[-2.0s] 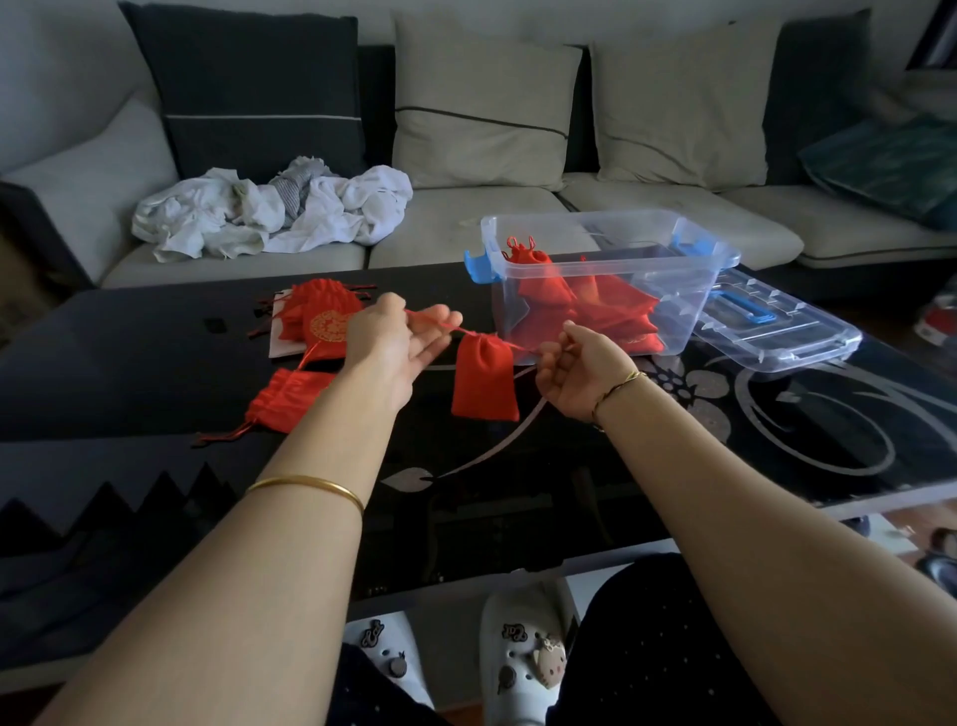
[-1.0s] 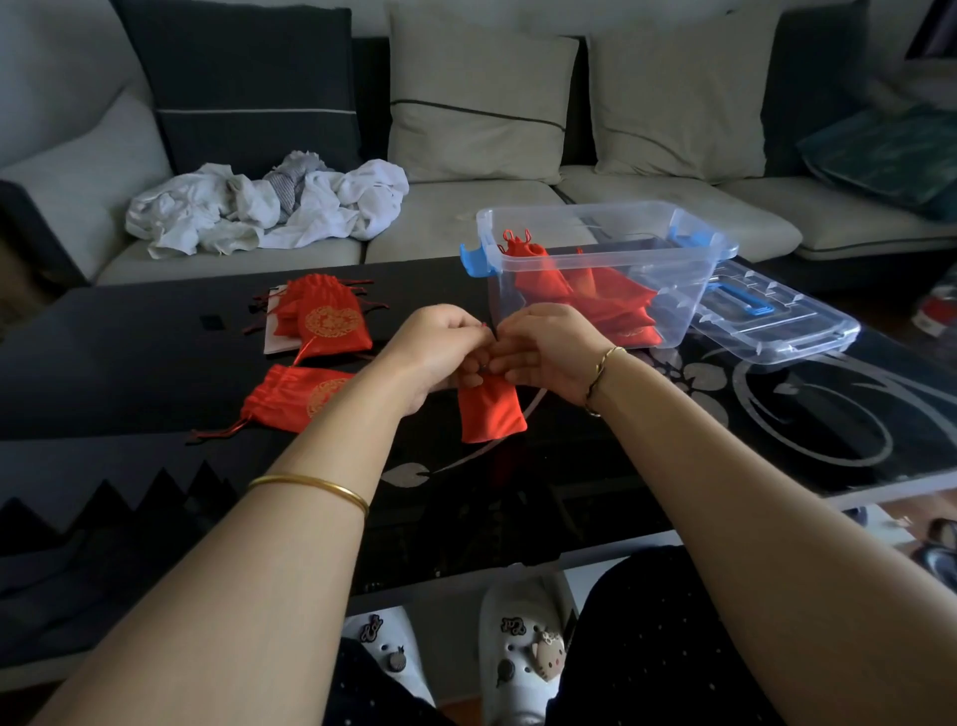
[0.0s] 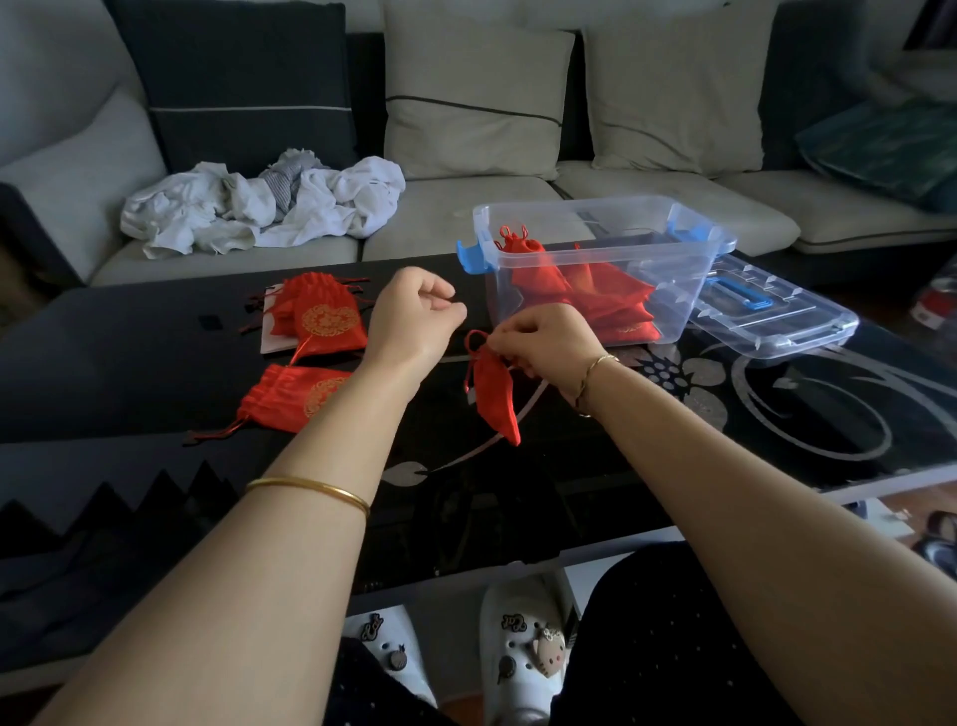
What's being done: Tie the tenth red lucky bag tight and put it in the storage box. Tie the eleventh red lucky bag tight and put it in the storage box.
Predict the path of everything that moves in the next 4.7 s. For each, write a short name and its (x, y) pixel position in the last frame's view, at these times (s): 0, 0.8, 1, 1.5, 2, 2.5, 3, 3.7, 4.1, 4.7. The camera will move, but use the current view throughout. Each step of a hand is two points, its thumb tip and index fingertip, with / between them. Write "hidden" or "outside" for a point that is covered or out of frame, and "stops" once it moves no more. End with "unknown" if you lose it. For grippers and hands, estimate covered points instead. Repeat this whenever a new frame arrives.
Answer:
small plain red drawstring bag: (495, 394) (484, 382) (489, 373) (510, 348) (578, 238) hidden hidden hidden hidden hidden
red drawstring bag with gold emblem: (293, 398) (293, 398) (293, 398) (293, 398) (293, 398) (293, 398) (299, 397) (474, 449) stops
left hand: (457, 307)/(455, 300) (461, 331)/(464, 339) (472, 327)/(474, 335) (478, 299)/(482, 300) (511, 231)/(518, 230) (457, 230)/(465, 219) (376, 404)/(351, 385) (427, 382)/(418, 365) (384, 392)/(392, 376) (372, 404)/(377, 397)
right hand: (491, 338)/(486, 345) (536, 346)/(540, 351) (534, 348)/(526, 349) (499, 354)/(531, 330) (606, 237)/(597, 231) (631, 216)/(623, 212) (439, 353)/(422, 345) (491, 402)/(473, 409) (540, 374)/(517, 360) (523, 380)/(519, 377)

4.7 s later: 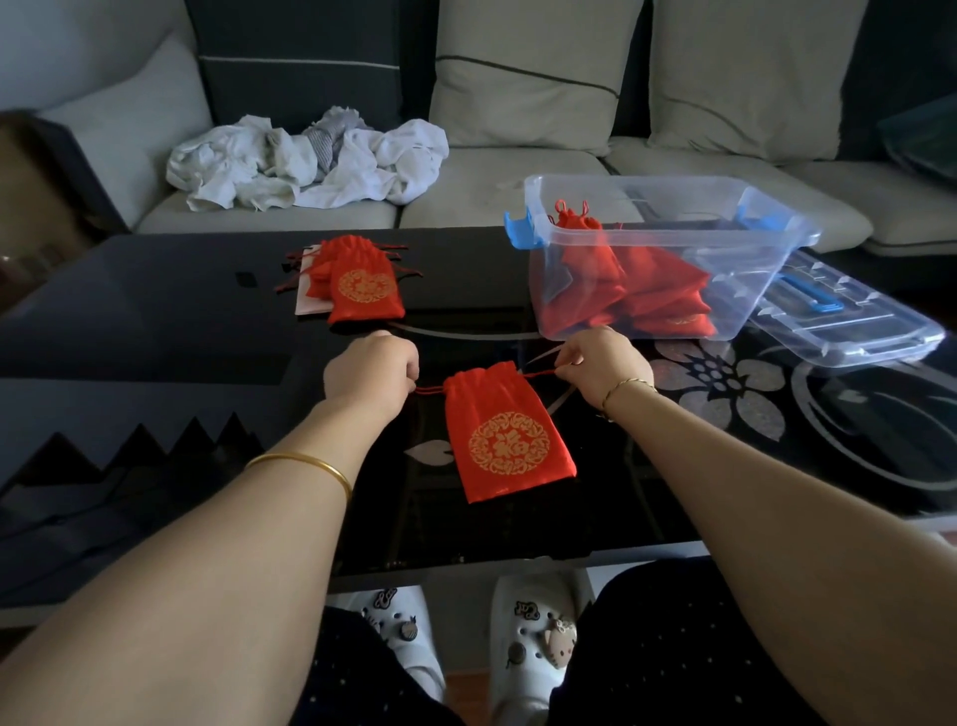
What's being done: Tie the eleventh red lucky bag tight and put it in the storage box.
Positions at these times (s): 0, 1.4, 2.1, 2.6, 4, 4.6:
red drawstring bag with gold emblem: (505, 431) (506, 349) (492, 361) (513, 377) (501, 375) (507, 355)
left hand: (404, 376)/(410, 369) (381, 293)/(383, 286) (540, 237)/(541, 247) (525, 220)/(542, 224) (516, 221)/(543, 190) (500, 231)/(514, 226)
right hand: (562, 365)/(559, 362) (636, 313)/(647, 313) (549, 166)/(536, 203) (537, 215)/(536, 240) (536, 253)/(506, 269) (555, 222)/(545, 256)

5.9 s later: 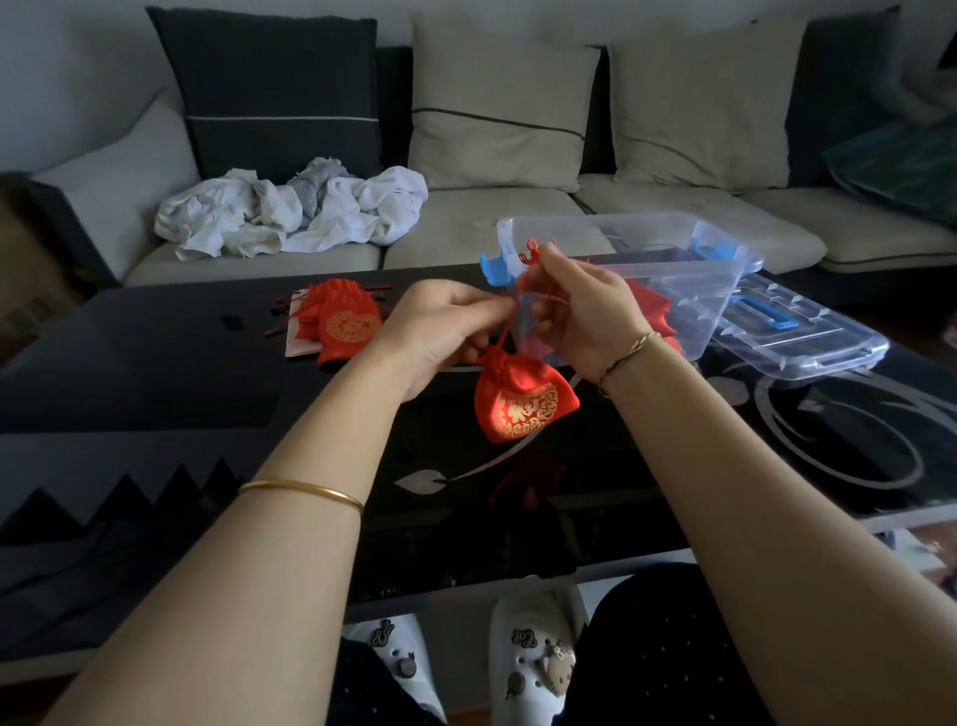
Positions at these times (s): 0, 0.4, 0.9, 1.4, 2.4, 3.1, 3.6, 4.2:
red drawstring bag with gold emblem: (522, 397) (526, 397) (520, 391) (498, 380) (518, 374) (516, 392) (547, 379) (559, 370)
left hand: (510, 303)/(514, 311) (514, 306)/(518, 320) (480, 296)/(486, 304) (476, 299)/(481, 299) (491, 307)/(490, 310) (479, 304)/(485, 319) (485, 309)/(498, 321) (498, 327)/(504, 334)
right hand: (540, 247)/(529, 276) (525, 277)/(510, 299) (489, 330)/(504, 319) (487, 316)/(482, 315) (503, 315)/(497, 323) (508, 349)/(524, 320) (563, 359)/(568, 335) (590, 350)/(586, 340)

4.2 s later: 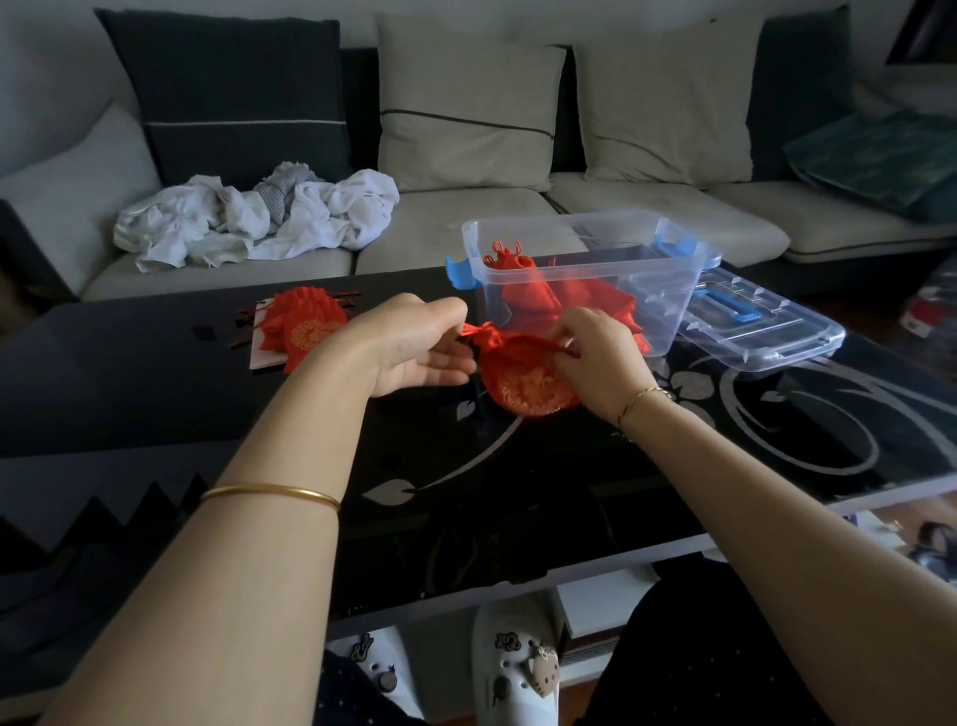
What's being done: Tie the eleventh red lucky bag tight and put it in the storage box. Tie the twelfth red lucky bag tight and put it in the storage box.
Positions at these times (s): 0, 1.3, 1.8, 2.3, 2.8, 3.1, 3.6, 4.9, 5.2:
red drawstring bag with gold emblem: (311, 328) (311, 328) (322, 331) (352, 348) (446, 450) (448, 447) (462, 419) (446, 394) (451, 368)
left hand: (459, 333)/(465, 339) (353, 326)/(371, 322) (314, 377)/(326, 364) (326, 371)/(344, 345) (407, 399)/(385, 396) (412, 408)/(399, 429) (429, 362)/(429, 360) (334, 321)/(347, 355) (327, 303)/(334, 310)
right hand: (555, 351)/(550, 341) (438, 230)/(418, 239) (414, 372)/(403, 369) (420, 376)/(419, 363) (466, 436)/(471, 441) (474, 448)/(481, 425) (513, 372)/(504, 376) (543, 324)/(536, 337) (566, 322)/(559, 332)

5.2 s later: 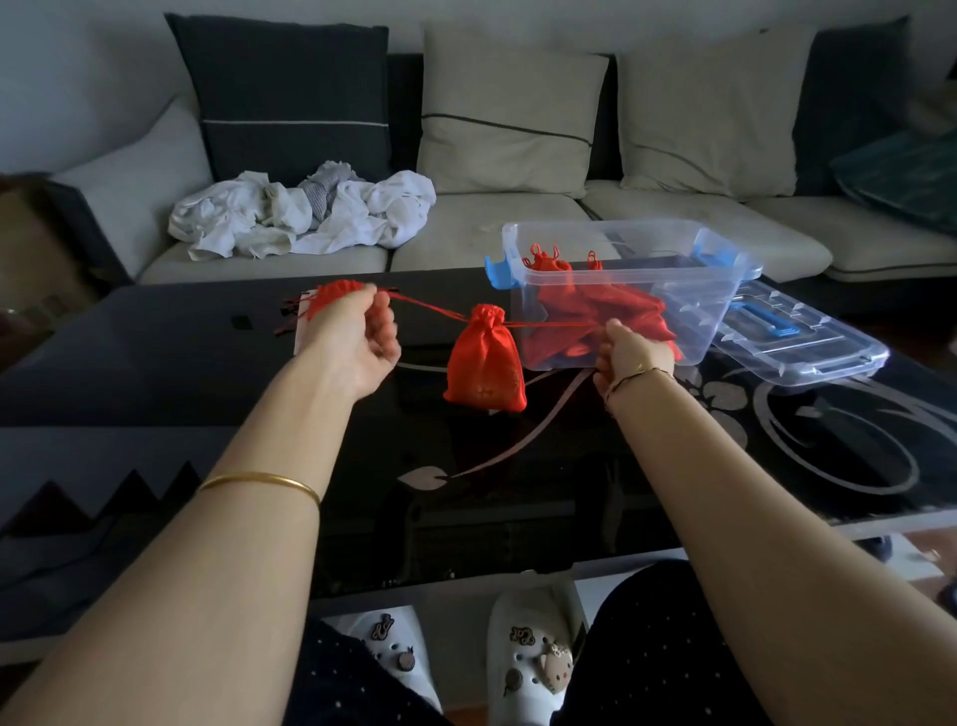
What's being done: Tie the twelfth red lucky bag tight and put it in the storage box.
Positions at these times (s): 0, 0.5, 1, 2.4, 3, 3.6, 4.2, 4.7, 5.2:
red drawstring bag with gold emblem: (486, 364) (485, 416) (488, 415) (489, 404) (492, 386) (482, 409) (498, 411) (491, 407) (492, 402)
left hand: (376, 294)/(385, 301) (509, 299)/(515, 301) (502, 290)/(516, 294) (486, 291)/(499, 281) (415, 305)/(427, 308) (501, 316)/(499, 321) (481, 311)/(480, 315) (480, 318)/(474, 323) (488, 310)/(491, 304)
right hand: (603, 325)/(596, 334) (514, 232)/(499, 271) (513, 279)/(510, 310) (519, 292)/(516, 313) (546, 274)/(540, 302) (527, 251)/(523, 284) (499, 329)/(503, 316) (483, 332)/(480, 320) (496, 331)/(497, 343)

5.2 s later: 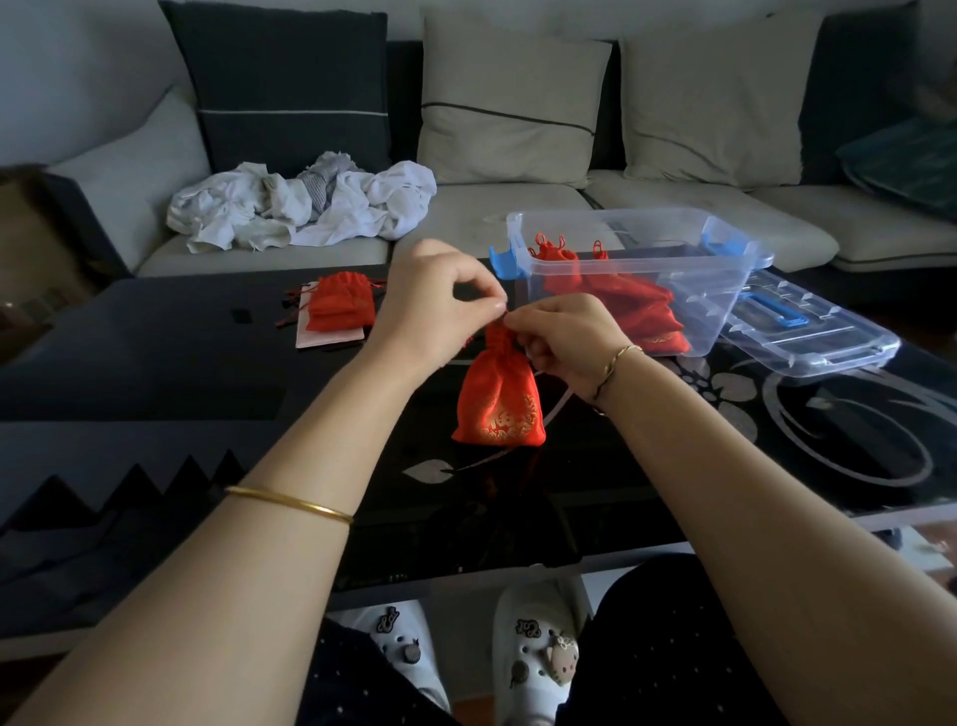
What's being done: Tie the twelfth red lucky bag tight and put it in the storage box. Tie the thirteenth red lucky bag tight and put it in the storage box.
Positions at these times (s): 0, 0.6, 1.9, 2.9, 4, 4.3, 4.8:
red drawstring bag with gold emblem: (499, 394) (492, 387) (612, 258) stops
small plain red drawstring bag: (341, 299) (341, 299) (341, 299) (348, 310) (502, 376) (498, 393) (496, 388)
left hand: (495, 300)/(499, 293) (472, 305)/(468, 315) (496, 227)/(507, 227) (299, 342)/(304, 332) (493, 348)/(505, 335) (485, 350)/(499, 337) (425, 319)/(443, 331)
right hand: (503, 321)/(504, 334) (544, 327)/(538, 332) (629, 250)/(643, 262) (317, 347)/(331, 326) (537, 354)/(528, 323) (536, 362)/(533, 376) (578, 350)/(559, 343)

